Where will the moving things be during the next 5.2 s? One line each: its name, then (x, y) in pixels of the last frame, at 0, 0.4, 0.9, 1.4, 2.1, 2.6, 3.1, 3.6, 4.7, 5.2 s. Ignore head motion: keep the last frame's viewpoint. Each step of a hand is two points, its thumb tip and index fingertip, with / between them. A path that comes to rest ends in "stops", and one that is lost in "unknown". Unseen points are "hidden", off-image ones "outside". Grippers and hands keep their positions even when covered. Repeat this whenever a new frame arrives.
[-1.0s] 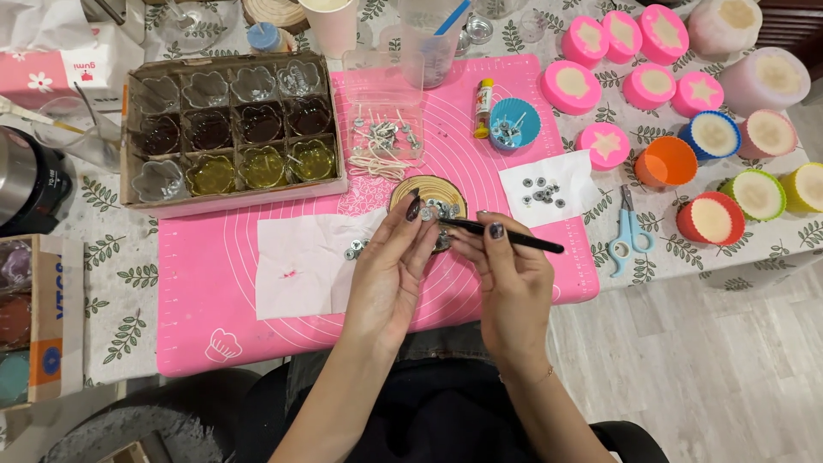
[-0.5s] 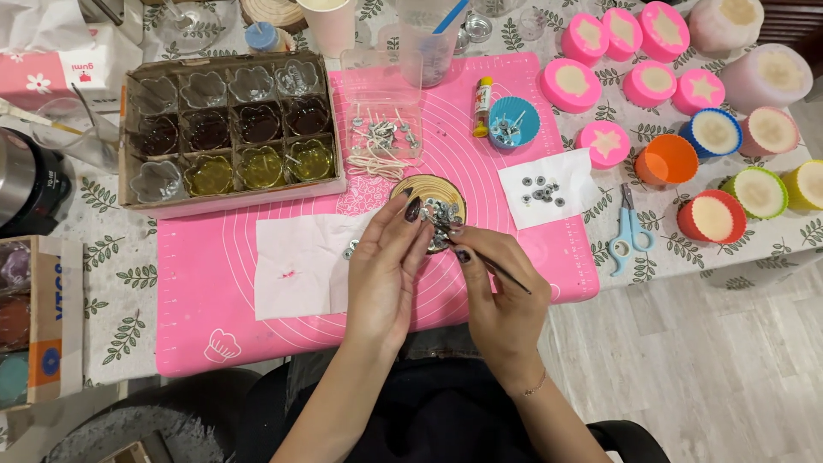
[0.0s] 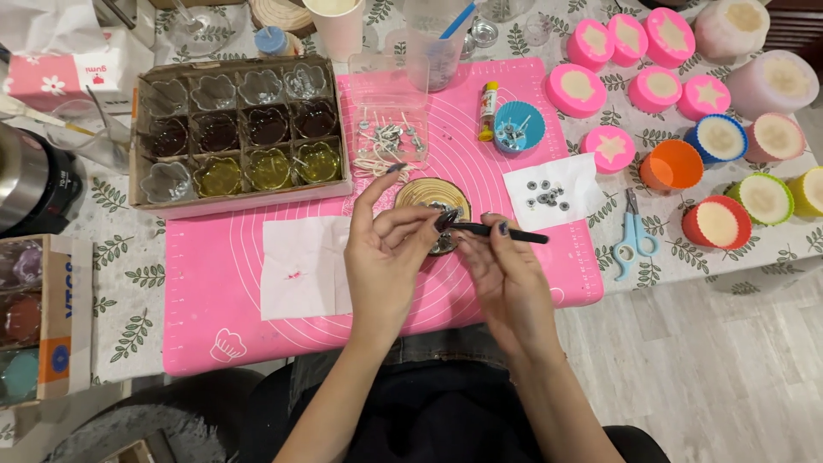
black tweezers: (499, 231) (495, 231) (503, 260) (497, 238) (478, 214) (494, 216) (658, 227) (630, 227) (560, 228) (532, 211)
small round metal wick tab: (433, 214) (437, 214) (435, 222) (445, 227) (460, 237) (453, 220) hidden hidden hidden hidden
left hand: (433, 226)/(390, 172) (422, 218)/(407, 176) (417, 227)/(426, 226) (413, 224)/(413, 196) (433, 244)/(457, 232) (429, 229)/(447, 220) (539, 187)/(530, 190) (490, 158)/(489, 151) (452, 215)/(455, 198) (427, 206)/(430, 187)
right hand: (504, 228)/(486, 221) (501, 227)/(483, 223) (484, 252)/(477, 236) (498, 233)/(479, 224) (486, 209)/(463, 211) (504, 213)/(485, 213) (660, 221)/(645, 217) (626, 220)/(615, 217) (559, 223)/(545, 216) (519, 208)/(506, 203)

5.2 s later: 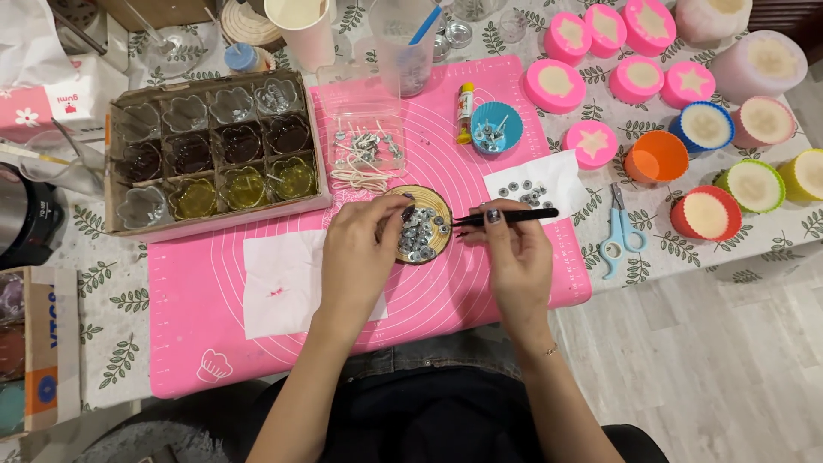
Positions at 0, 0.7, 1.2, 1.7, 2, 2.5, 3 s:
black tweezers: (505, 217) (538, 227) (532, 224) (484, 239) (481, 245) (474, 226) (466, 231)
left hand: (400, 217)/(402, 198) (438, 222)/(433, 196) (416, 206)/(409, 201) (386, 219)/(399, 212) (377, 220)/(398, 214) (385, 231)/(392, 217) (392, 235)/(392, 218)
right hand: (491, 215)/(480, 210) (528, 220)/(519, 213) (523, 219)/(513, 211) (466, 236)/(458, 223) (459, 240)/(453, 224) (463, 225)/(452, 215) (473, 226)/(454, 221)

